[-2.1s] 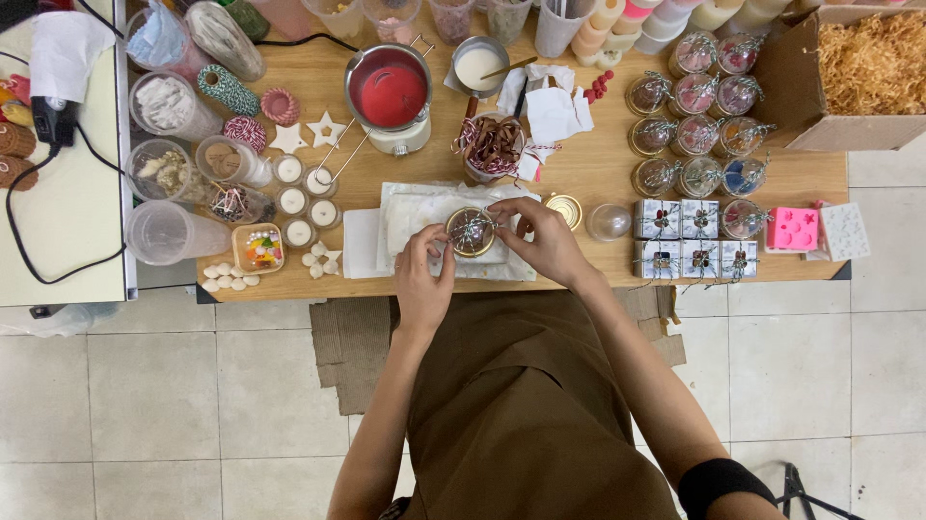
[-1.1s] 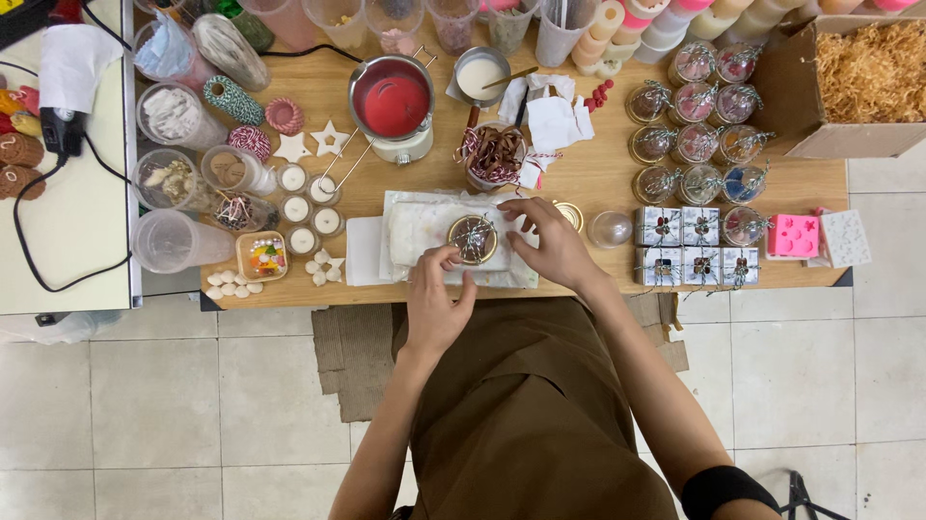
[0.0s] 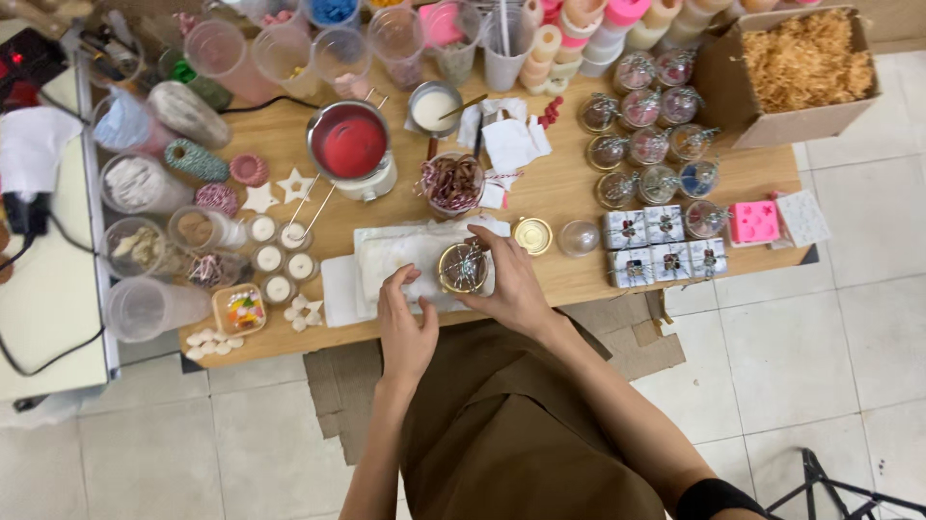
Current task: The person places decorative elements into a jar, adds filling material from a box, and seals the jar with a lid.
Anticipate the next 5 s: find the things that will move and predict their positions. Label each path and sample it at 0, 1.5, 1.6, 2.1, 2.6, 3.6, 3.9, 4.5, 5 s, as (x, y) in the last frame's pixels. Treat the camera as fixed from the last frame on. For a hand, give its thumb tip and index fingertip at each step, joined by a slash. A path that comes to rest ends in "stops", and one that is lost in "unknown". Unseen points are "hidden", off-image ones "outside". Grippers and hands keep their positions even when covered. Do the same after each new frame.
clear domed jar with gold base and twine bow: (463, 267) (766, 175) (764, 179) (732, 170) (725, 180) stops
round gold jar base: (532, 235) (532, 235) (532, 235) (532, 235) (532, 235) (519, 232) (521, 238) (478, 252) (449, 253)
left hand: (425, 300)/(409, 267) (484, 275)/(485, 244) (490, 273)/(491, 243) (494, 268)/(496, 238) (503, 266)/(505, 236) (492, 290)/(493, 258) (476, 300)/(474, 267) (431, 278)/(418, 254) (427, 279)/(416, 253)
right hand: (460, 297)/(475, 226) (738, 193)/(802, 158) (735, 195)/(797, 163) (712, 187)/(757, 152) (712, 195)/(772, 151) (511, 248)/(526, 204) (517, 257)/(525, 214) (477, 278)/(470, 224) (483, 257)/(468, 207)

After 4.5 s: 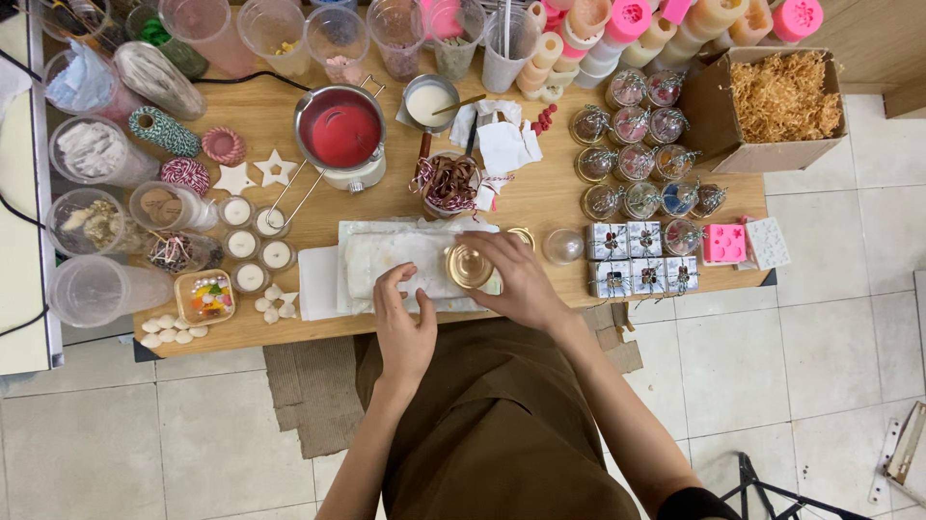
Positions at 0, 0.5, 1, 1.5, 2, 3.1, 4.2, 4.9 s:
round gold jar base: (469, 264) (436, 263) stops
clump of tan shredded paper: hidden hidden (794, 119) (787, 91) (870, 47) (829, 111) (584, 181) (451, 277)
left hand: (421, 292)/(409, 267) (418, 293)/(408, 266) (529, 273)/(533, 245) (521, 270)/(529, 245) (523, 273)/(532, 246) (523, 278)/(532, 249) (516, 200)/(535, 179) (428, 260)/(453, 235)
right hand: (469, 293)/(464, 238) (476, 272)/(465, 222) (771, 132)/(802, 100) (785, 99)/(797, 91) (890, 45)/(900, 37) (829, 117)/(866, 97) (602, 197)/(604, 166) (469, 285)/(469, 258)

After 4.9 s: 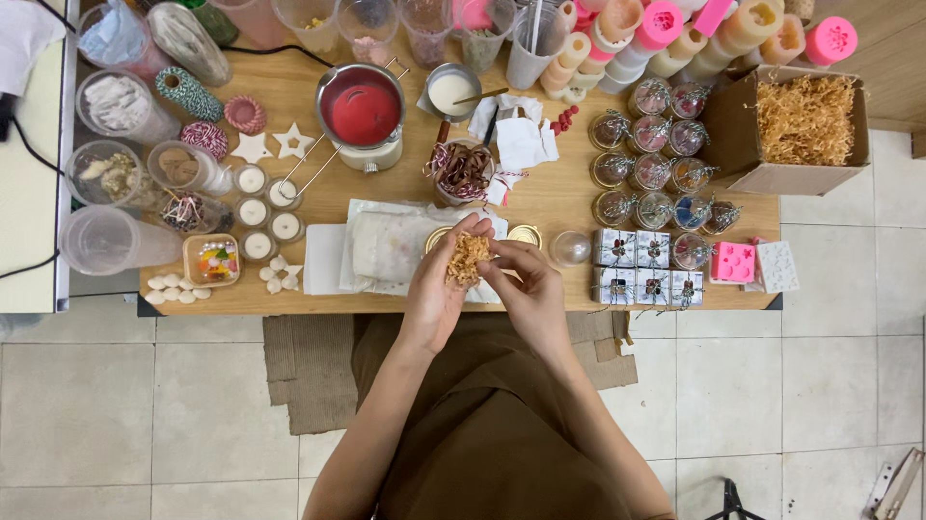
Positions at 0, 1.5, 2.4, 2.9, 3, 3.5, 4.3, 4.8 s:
clump of tan shredded paper: (467, 259) hidden hidden hidden hidden (469, 307) (460, 238) (451, 256)
left hand: (447, 238)/(474, 218) (465, 254)/(527, 240) (476, 258)/(532, 240) (486, 254)/(536, 249) (470, 239)/(522, 235) (437, 249)/(494, 256) (370, 263)/(403, 255) (440, 291)/(440, 275)
right hand: (484, 268)/(487, 242) (444, 291)/(434, 257) (456, 282)/(459, 227) (453, 291)/(459, 264) (466, 281)/(457, 236) (471, 312)/(469, 287) (476, 235)/(480, 230) (457, 256)/(462, 239)

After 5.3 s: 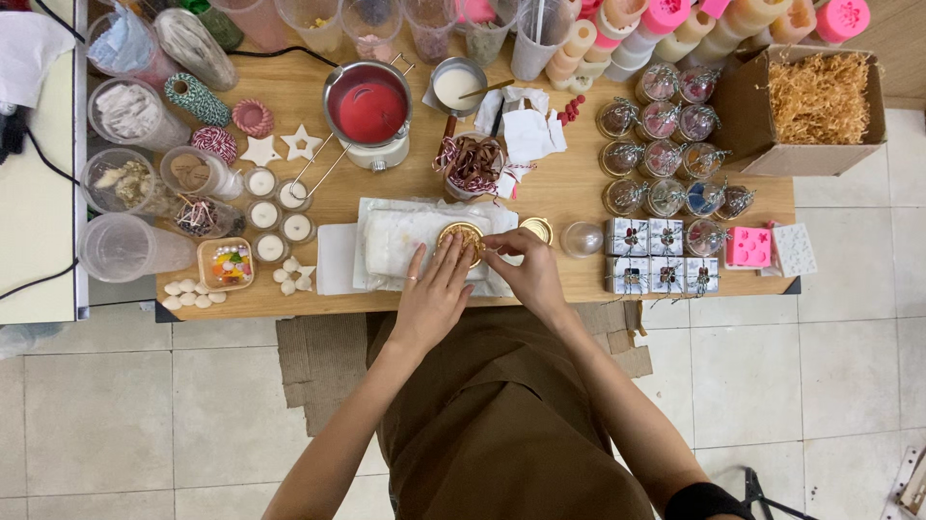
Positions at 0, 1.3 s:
right hand: (486, 255)/(487, 237) (470, 280)/(465, 240)

